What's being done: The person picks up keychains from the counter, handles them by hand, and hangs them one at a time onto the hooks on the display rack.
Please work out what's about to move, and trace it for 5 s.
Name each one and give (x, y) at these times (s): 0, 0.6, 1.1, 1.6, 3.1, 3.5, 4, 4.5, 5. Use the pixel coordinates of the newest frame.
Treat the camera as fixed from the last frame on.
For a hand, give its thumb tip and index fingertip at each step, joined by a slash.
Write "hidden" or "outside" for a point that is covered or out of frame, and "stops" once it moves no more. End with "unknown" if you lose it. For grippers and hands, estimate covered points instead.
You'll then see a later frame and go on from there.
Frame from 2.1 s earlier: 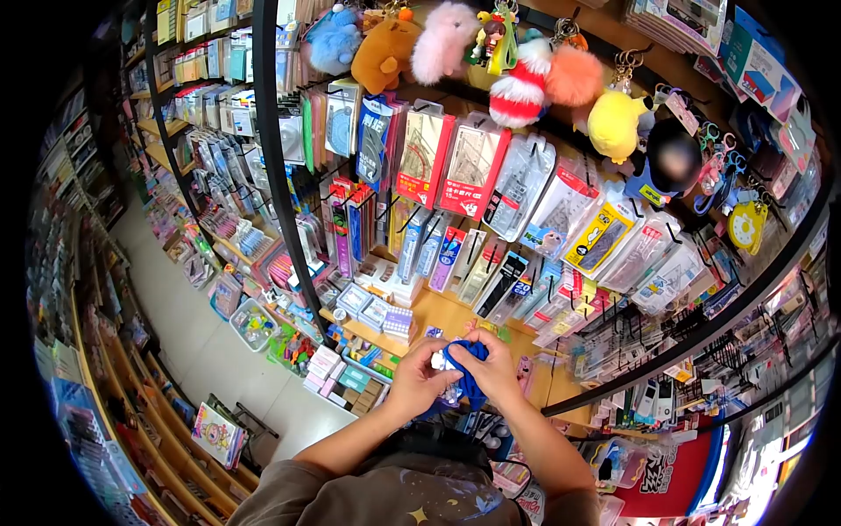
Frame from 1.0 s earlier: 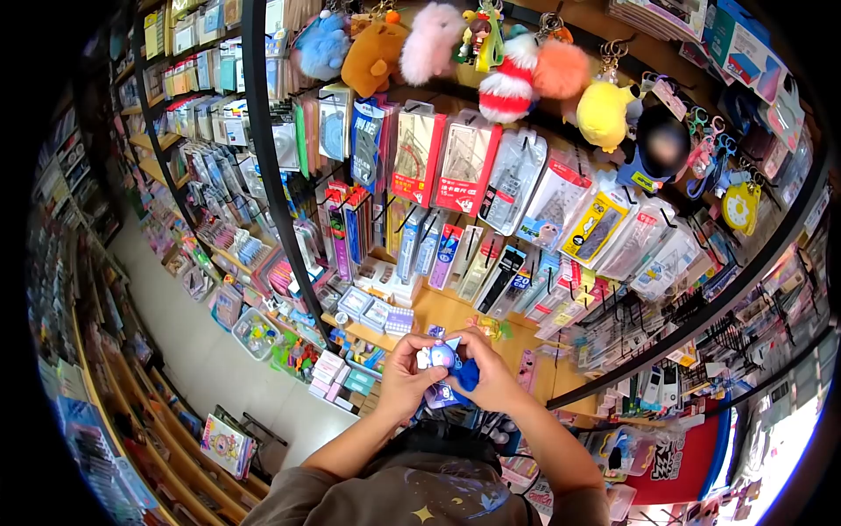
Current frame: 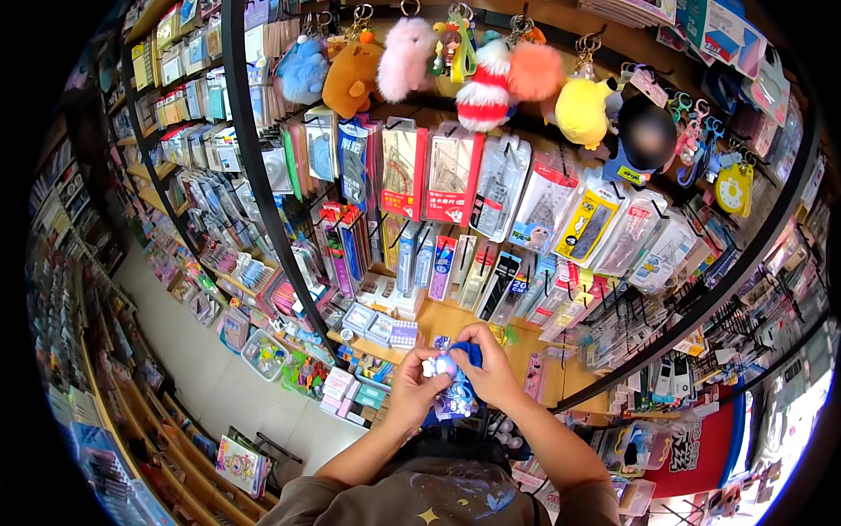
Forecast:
blue cloth: (469, 358) (462, 369) (462, 374) (462, 379) (469, 371) (477, 379) (486, 373) (487, 364) (485, 378)
blue-purple figure keychain with purple tag: (444, 371) (438, 363) (436, 362) (438, 362) (442, 357) (450, 358) stops
left hand: (449, 376)/(438, 354) (429, 365)/(436, 342) (434, 366)/(440, 344) (442, 367)/(441, 345) (437, 351)/(444, 332) (452, 361)/(449, 338) (458, 358)/(454, 341) (456, 353)/(452, 333) (445, 350)/(453, 334)
right hand: (451, 354)/(460, 341) (444, 366)/(450, 355) (445, 367)/(452, 360) (458, 360)/(456, 354) (454, 357)/(461, 351) (462, 362)/(466, 357) (474, 362)/(477, 355) (472, 357)/(474, 350) (472, 354)/(470, 350)

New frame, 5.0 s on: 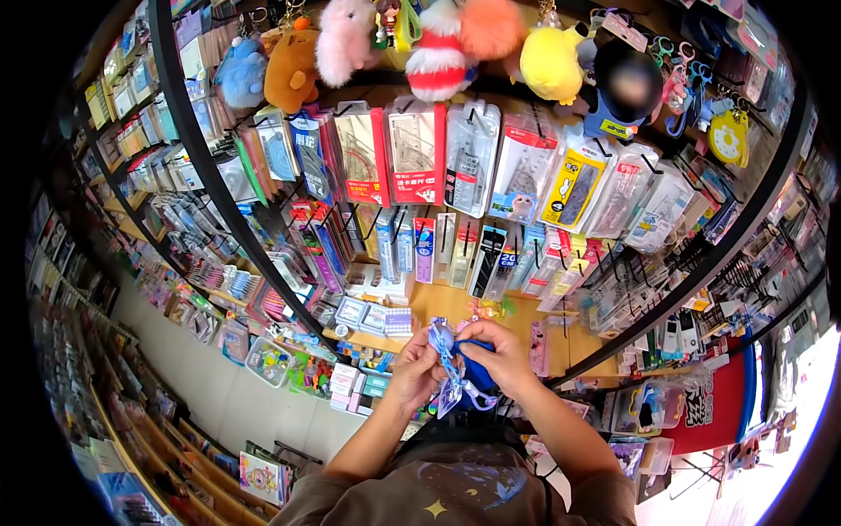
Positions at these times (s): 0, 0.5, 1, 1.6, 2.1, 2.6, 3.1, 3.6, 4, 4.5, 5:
blue cloth: (478, 372) (477, 368) (487, 371) (484, 376) (483, 364) (494, 382) (497, 390) (511, 400) (513, 404) (526, 393) (522, 393)
blue-purple figure keychain with purple tag: (445, 352) (445, 354) (458, 365) (453, 361) (460, 363) (459, 369) (452, 366) (461, 380) (463, 382) (475, 376) (468, 366)
left hand: (431, 347)/(439, 327) (438, 351)/(453, 334) (449, 366)/(467, 359) (446, 351)/(458, 345) (455, 360)/(447, 351) (450, 356)/(465, 352) (439, 371)/(462, 353) (458, 371)/(468, 363) (456, 378)/(467, 380) (462, 370)/(485, 369) (453, 363)/(468, 361)
right hand: (461, 348)/(459, 344) (456, 353)/(463, 346) (457, 336)/(461, 332) (468, 352)/(472, 345) (473, 348)/(477, 344) (470, 353)/(472, 348) (478, 361)/(481, 353) (483, 371)/(484, 361) (482, 382)/(481, 365) (501, 357)/(499, 350) (505, 368)/(508, 358)

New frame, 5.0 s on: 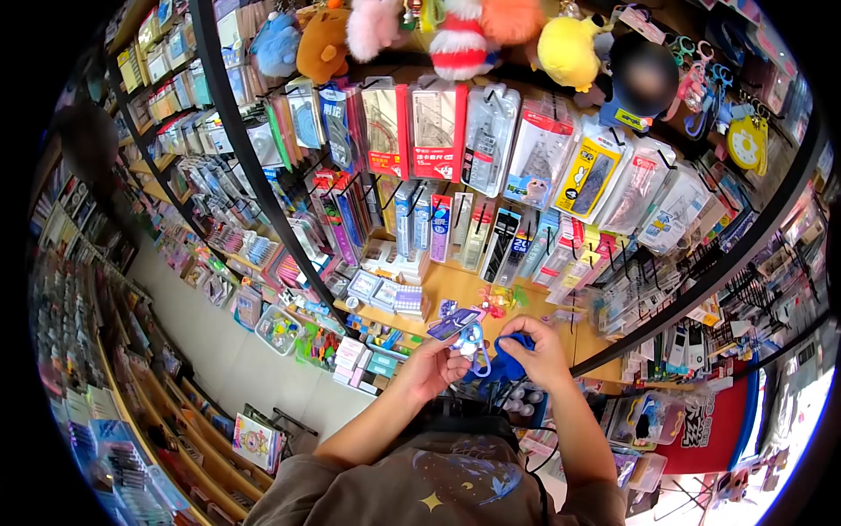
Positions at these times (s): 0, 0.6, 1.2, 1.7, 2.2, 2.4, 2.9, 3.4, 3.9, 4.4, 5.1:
blue cloth: (509, 362) (484, 366) (519, 340) (534, 358) stops
blue-purple figure keychain with purple tag: (465, 339) (456, 337) (436, 337) (440, 352) (469, 344) (480, 347) (458, 343) (449, 351) (509, 323) (516, 327) (709, 200)
left hand: (450, 333)/(466, 335) (436, 324)/(464, 330) (426, 335)/(433, 334) (444, 365)/(439, 344) (453, 360)/(453, 337) (457, 367)/(463, 343) (452, 357)/(454, 331) (442, 365)/(444, 338) (451, 353)/(455, 331) (454, 342)/(460, 334) (415, 351)/(419, 347)
right hand: (501, 345)/(505, 334) (495, 329)/(497, 320) (540, 296)/(541, 289) (472, 330)/(462, 314) (504, 335)/(507, 314) (516, 326)/(521, 310) (516, 329)/(514, 322) (474, 352)/(476, 343) (522, 310)/(520, 310) (533, 319)/(531, 315) (724, 189)/(715, 182)

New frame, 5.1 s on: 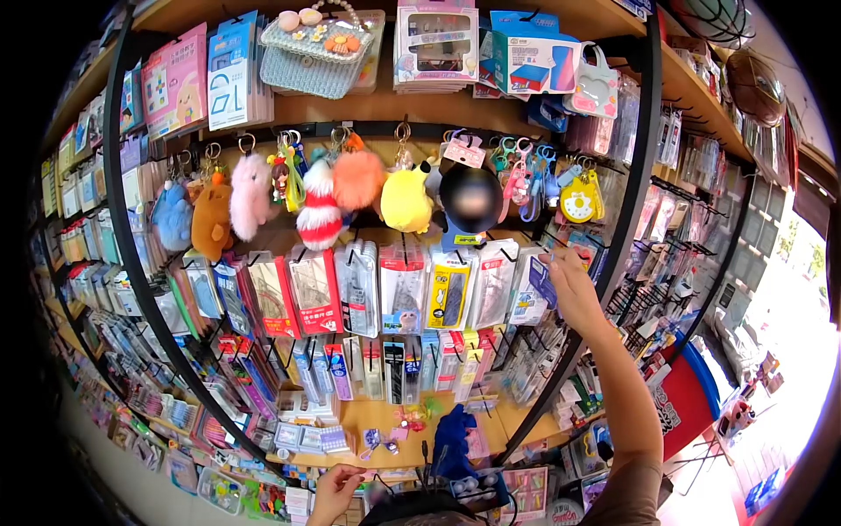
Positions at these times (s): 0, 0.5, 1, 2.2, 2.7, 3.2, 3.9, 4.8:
blue-purple figure keychain with purple tag: (543, 279) (559, 256) (551, 254) (570, 186) (560, 187) (557, 186) (540, 179) hidden
left hand: (357, 477)/(359, 473) (357, 478)/(358, 474) (356, 479)/(358, 477) (349, 484)/(350, 481) (352, 483)/(353, 480) (350, 487)/(350, 484) (357, 492)/(357, 488) outside
right hand: (552, 266)/(545, 261) (565, 234)/(567, 235) (568, 231)/(573, 225) (573, 146)/(577, 152) (562, 155)/(579, 159) (562, 146)/(570, 153) (543, 153)/(554, 145) (438, 450)/(442, 453)

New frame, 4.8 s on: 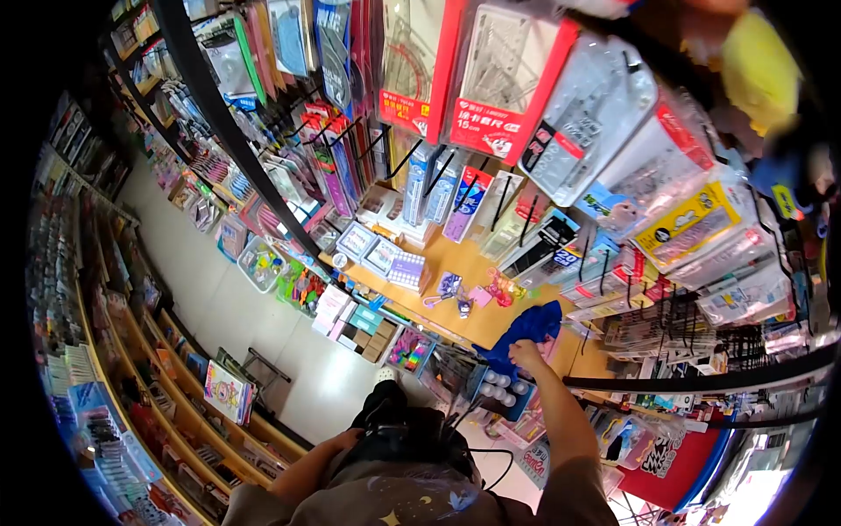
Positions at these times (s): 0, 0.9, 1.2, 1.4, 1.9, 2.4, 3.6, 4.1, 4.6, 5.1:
pink keychain with pink tag: (497, 295) (502, 300) (507, 300) (516, 304) (530, 448) (606, 502) (635, 434) (615, 429) (568, 435) (583, 441)
left hand: (367, 441)/(366, 434) (341, 452)/(342, 453) (343, 444)/(343, 445) (345, 438)/(345, 438) (356, 416)/(353, 415) (582, 397)/(583, 398) (612, 460)/(629, 436) (594, 448)/(615, 417) (581, 427)/(592, 413) (567, 444)/(583, 448)
right hand: (508, 348)/(508, 354) (506, 291)/(503, 298) (517, 289)/(505, 291) (524, 290)/(514, 291) (530, 445)/(536, 438) (627, 500)/(620, 491) (651, 444)/(671, 412) (643, 431)/(645, 414) (640, 417)/(628, 411) (603, 439)/(605, 427)

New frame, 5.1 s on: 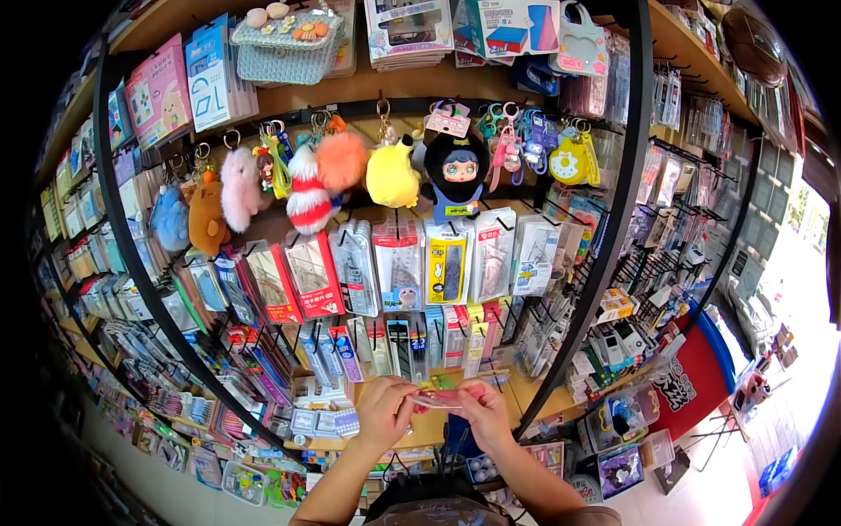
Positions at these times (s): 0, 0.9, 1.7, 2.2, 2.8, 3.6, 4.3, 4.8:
pink keychain with pink tag: (438, 398) (421, 403) (440, 410) (441, 398) (423, 424) (423, 415) (433, 400) (496, 307)
left hand: (413, 397)/(413, 389) (424, 368)/(425, 365) (415, 371)/(418, 361) (402, 395)/(399, 388) (419, 392)/(422, 394) (420, 395)/(425, 395) (414, 391)/(423, 387) (391, 415)/(398, 417)
right hand: (462, 395)/(458, 389) (432, 395)/(428, 389) (441, 381)/(438, 383) (436, 375)/(435, 377) (438, 391)/(433, 389) (426, 383)/(423, 386) (446, 367)/(445, 366) (516, 267)/(517, 271)

